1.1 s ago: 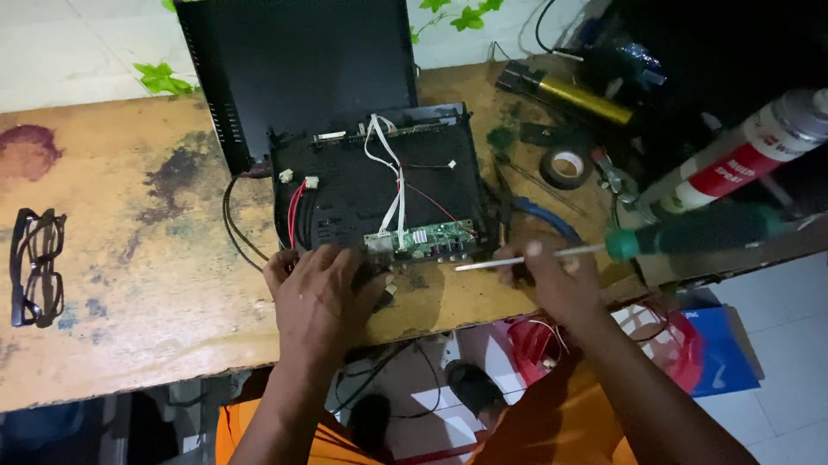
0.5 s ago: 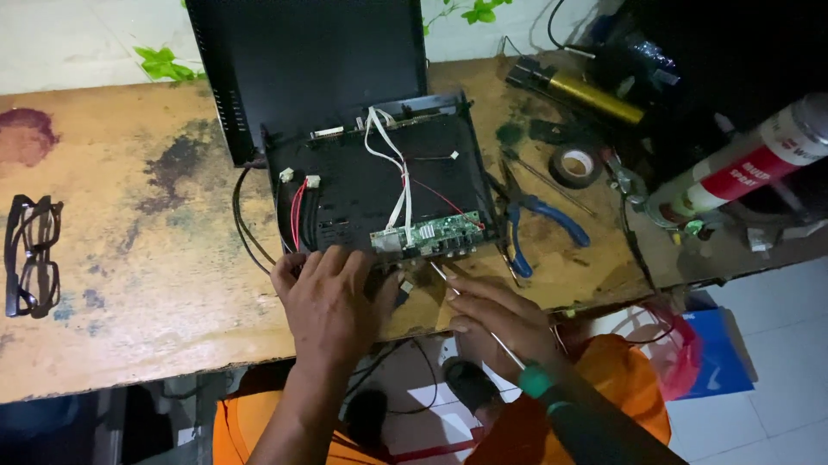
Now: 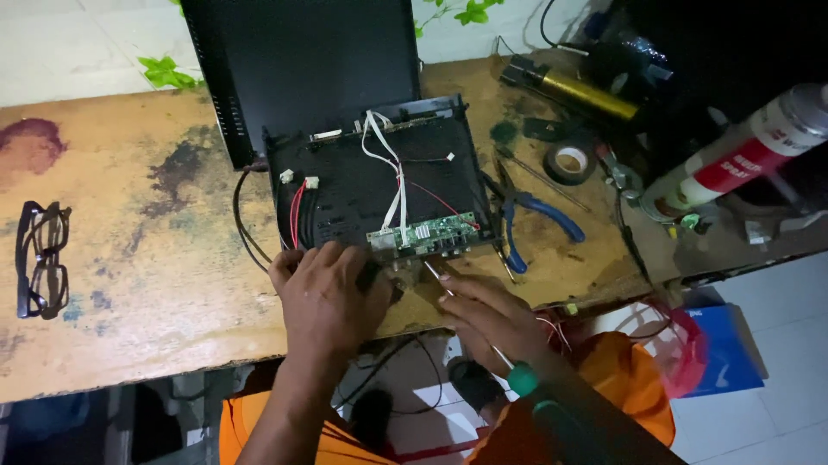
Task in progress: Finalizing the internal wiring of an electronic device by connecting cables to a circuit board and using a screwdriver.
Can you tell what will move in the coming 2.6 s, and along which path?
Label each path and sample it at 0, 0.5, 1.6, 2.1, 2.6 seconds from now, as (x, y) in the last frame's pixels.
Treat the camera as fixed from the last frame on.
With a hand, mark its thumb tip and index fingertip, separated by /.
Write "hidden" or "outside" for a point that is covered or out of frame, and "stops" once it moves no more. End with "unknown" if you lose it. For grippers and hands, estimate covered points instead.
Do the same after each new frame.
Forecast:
green-handled screwdriver: (520, 376) (543, 377) (515, 202) (522, 221) (515, 220)
open black device chassis with circuit board and wires: (378, 187) (378, 187) (376, 192) (384, 216) (376, 215)
left hand: (381, 273)/(368, 279) (382, 324)/(386, 296) (326, 293)/(308, 259) (329, 322)/(324, 297) (322, 319)/(308, 291)
right hand: (450, 303)/(443, 280) (476, 318)/(456, 296) (504, 244)/(493, 223) (515, 256)/(505, 252) (508, 255)/(498, 247)

